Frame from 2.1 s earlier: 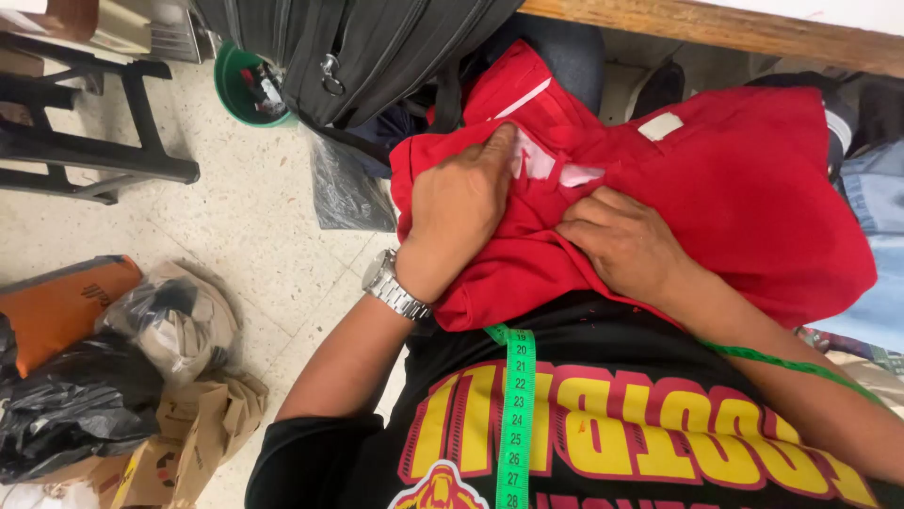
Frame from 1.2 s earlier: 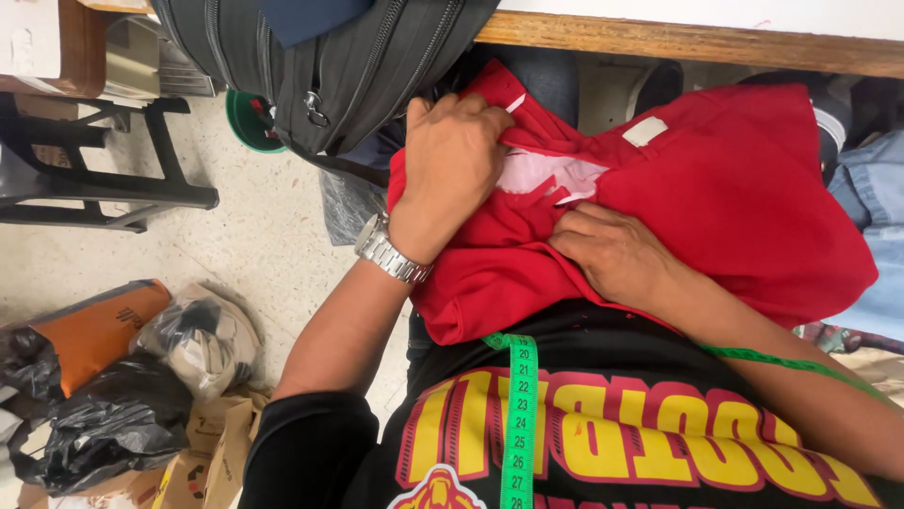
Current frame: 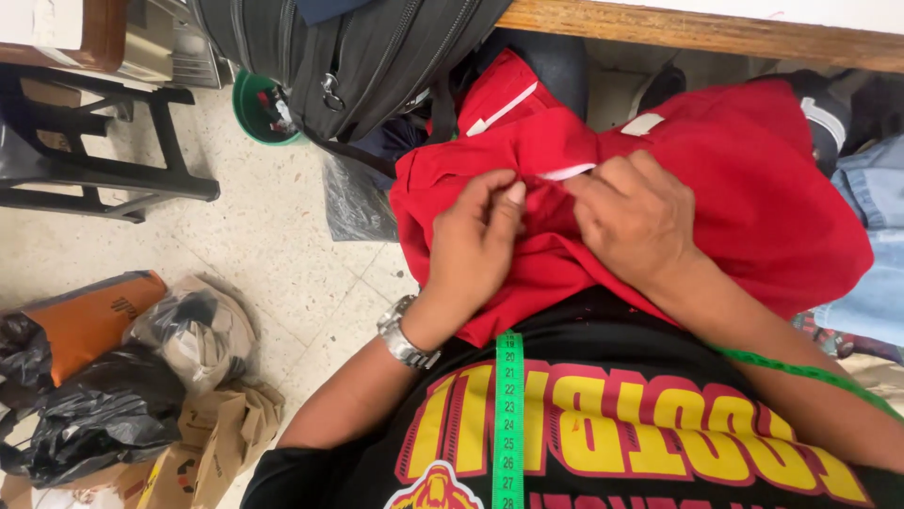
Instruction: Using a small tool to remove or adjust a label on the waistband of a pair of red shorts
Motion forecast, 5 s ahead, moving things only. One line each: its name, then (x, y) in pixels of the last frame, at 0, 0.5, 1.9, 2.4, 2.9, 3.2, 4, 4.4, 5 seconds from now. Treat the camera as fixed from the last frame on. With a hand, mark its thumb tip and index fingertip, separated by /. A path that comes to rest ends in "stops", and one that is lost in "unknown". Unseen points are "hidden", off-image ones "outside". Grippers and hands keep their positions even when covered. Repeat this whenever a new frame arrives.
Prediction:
red shorts: (610, 184) (600, 181) (601, 213) (602, 212) (591, 208) (580, 198) (573, 203) stops
small flat metal blade: hidden hidden hidden hidden hidden (576, 208) (555, 202) (550, 202) (557, 209)
left hand: (516, 193)/(515, 177) (543, 200)/(543, 222) (553, 224)/(544, 241) (553, 213)/(544, 234) (553, 216)/(545, 235) (551, 218)/(546, 235) (551, 222)/(546, 237) (551, 223)/(548, 239) (546, 229)/(546, 244)
right hand: (582, 187)/(569, 186) (551, 226)/(537, 217) (633, 159)/(645, 145) unknown

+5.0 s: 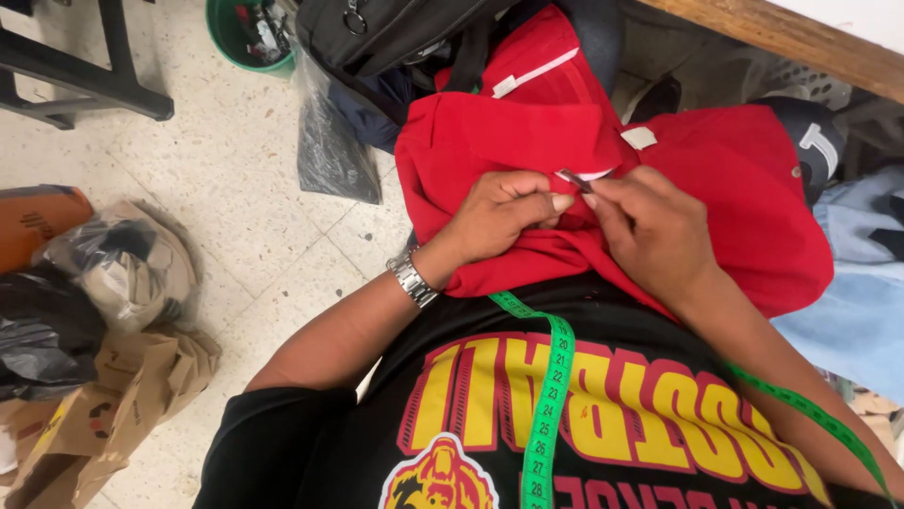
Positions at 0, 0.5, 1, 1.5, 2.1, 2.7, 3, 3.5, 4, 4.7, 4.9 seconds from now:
small flat metal blade: (578, 182) (572, 182) (566, 181) (589, 191) (643, 214) (616, 182) (621, 182) (590, 197) (590, 199) (605, 208) (651, 237)
left hand: (564, 201)/(560, 217) (566, 203)/(560, 218) (563, 203)/(558, 217) (562, 208)/(563, 214) (567, 216)/(564, 223) (569, 217)/(558, 228) (573, 203)/(568, 215) (570, 203)/(566, 215) (579, 210)/(574, 224) (573, 239)/(561, 243) (570, 235)/(556, 239)
right hand: (587, 193)/(584, 183) (587, 193)/(582, 185) (588, 193)/(584, 186) (609, 208)/(605, 191) (580, 213)/(589, 202) (582, 169)/(584, 189) (580, 180)/(578, 192) (601, 209)/(593, 191) (603, 207)/(597, 196) (571, 212)/(579, 210) (583, 226)/(595, 227)

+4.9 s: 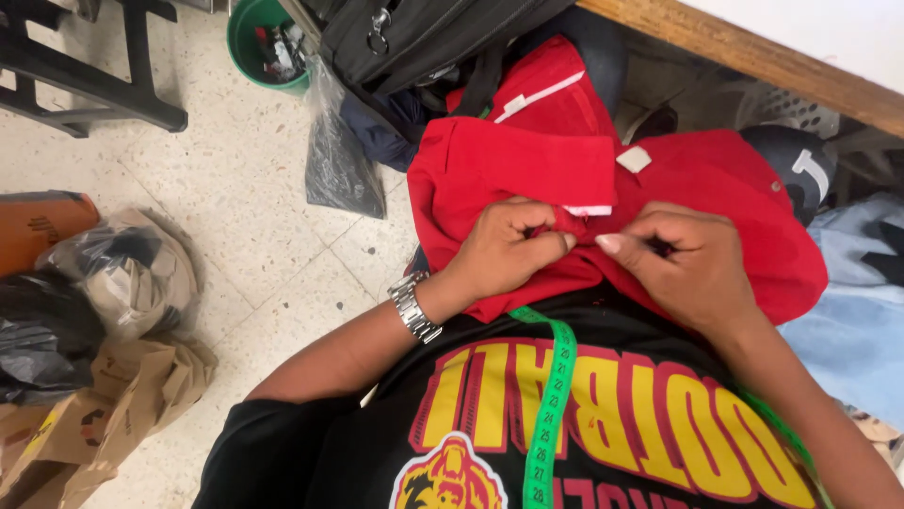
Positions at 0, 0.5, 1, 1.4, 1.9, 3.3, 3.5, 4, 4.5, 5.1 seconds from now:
small flat metal blade: (655, 246) (627, 204) (642, 177) (607, 206) (606, 203) (605, 223) (618, 238) (618, 240) (618, 241) (677, 270)
left hand: (579, 244)/(565, 247) (600, 225)/(576, 235) (590, 212)/(591, 211) (597, 214)/(597, 210) (599, 220)/(599, 218) (593, 245)/(595, 235) (598, 251)/(599, 243) (598, 254)/(600, 249) (599, 257)/(596, 257) (603, 265)/(597, 267)
right hand: (592, 235)/(602, 236) (593, 198)/(609, 232) (611, 188)/(619, 208) (619, 219)/(613, 203) (628, 216)/(620, 205) (620, 231)/(613, 222) (638, 248)/(629, 234) (636, 250)/(638, 234) (632, 248)/(632, 238) (625, 269)/(631, 260)

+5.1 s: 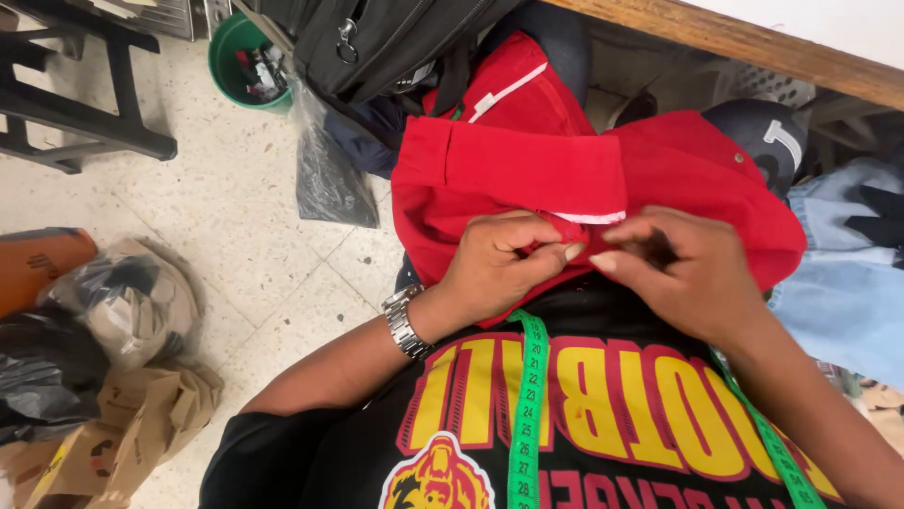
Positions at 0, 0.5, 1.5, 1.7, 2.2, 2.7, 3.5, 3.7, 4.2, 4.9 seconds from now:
red shorts: (590, 191) (592, 194) (582, 188) (577, 187) (580, 183) (582, 182) (625, 231) (620, 240) (607, 230) (574, 217)
small flat metal blade: (653, 250) (695, 158) (554, 148) (573, 133) (581, 112) (598, 118) (622, 166) (631, 183) (817, 185) (741, 245)
left hand: (579, 250)/(574, 253) (578, 253)/(578, 239) (514, 140)/(511, 115) (518, 138)/(515, 119) (520, 153)/(513, 154) (474, 142)/(490, 126) (533, 217)/(536, 213) (527, 233)/(522, 218) (474, 204)/(469, 153) (535, 222)/(575, 214)
right hand: (603, 254)/(609, 244) (632, 163)/(620, 170) (551, 139)/(541, 113) (559, 130)/(548, 107) (560, 115)/(557, 98) (579, 111)/(571, 94) (581, 178)/(547, 149) (596, 227)/(578, 206) (717, 237)/(713, 219) (645, 261)/(643, 234)

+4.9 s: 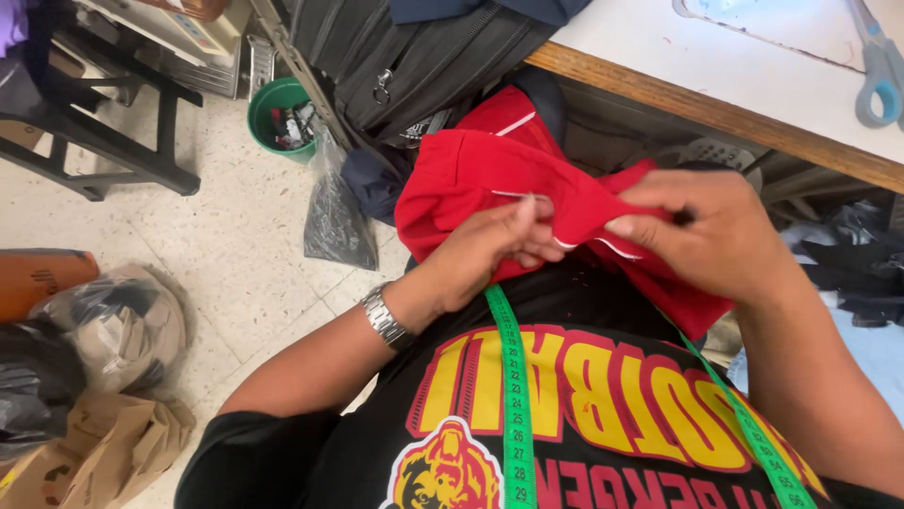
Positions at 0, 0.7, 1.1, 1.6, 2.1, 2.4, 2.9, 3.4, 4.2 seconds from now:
red shorts: (558, 205) (582, 207) (581, 206) (585, 202) (592, 196) stops
small flat metal blade: (681, 216) (660, 332) (638, 266) (629, 271) (609, 265) (609, 260) (574, 265) stops
left hand: (528, 206)/(559, 215) (513, 172)/(535, 157) (539, 196)/(545, 191) (533, 207)/(544, 213) (550, 245)/(553, 246) (545, 253)/(548, 253) (552, 251)/(558, 246) (553, 253)/(558, 249) (558, 258)/(561, 252)
right hand: (612, 232)/(611, 214) (628, 258)/(622, 259) (618, 253)/(608, 244) (601, 275)/(604, 248) (633, 289)/(605, 254) (615, 292)/(613, 249) (594, 291)/(589, 260) stops

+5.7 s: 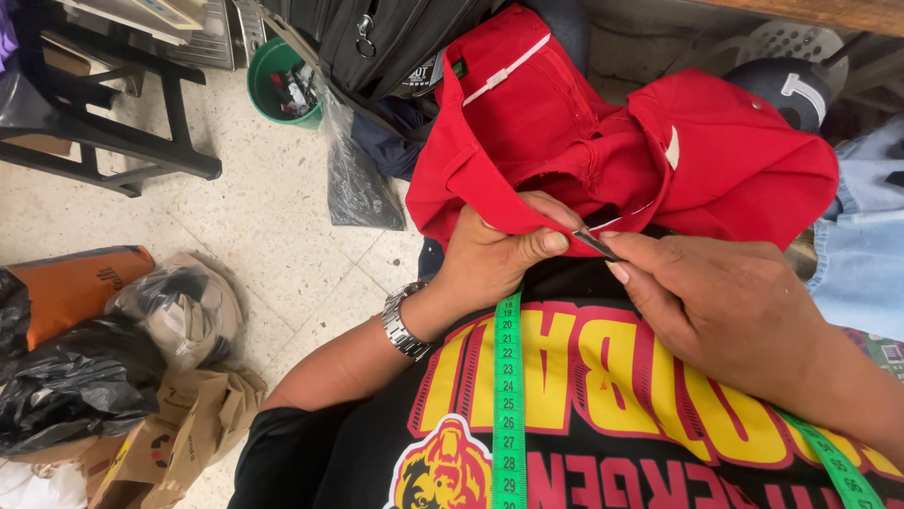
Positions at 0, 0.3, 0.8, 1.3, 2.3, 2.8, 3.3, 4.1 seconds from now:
red shorts: (607, 148) (604, 148) (594, 150) (594, 151) (609, 146) (609, 149) (604, 146) (602, 126)
small flat metal blade: (597, 246) (596, 247) (594, 245) (595, 244) (602, 246) (602, 240) (634, 191) (638, 141)
left hand: (566, 239)/(575, 227) (562, 240)/(576, 227) (556, 235)/(573, 225) (560, 236)/(573, 223) (577, 241)/(587, 234) (574, 234)/(584, 234) (508, 180)/(539, 152) (514, 169)/(505, 133)
right hand: (620, 271)/(612, 238) (623, 272)/(613, 239) (623, 273)/(610, 239) (621, 271)/(611, 236) (625, 274)/(623, 242) (630, 270)/(619, 232) (614, 225)/(610, 172) (616, 176)/(616, 135)

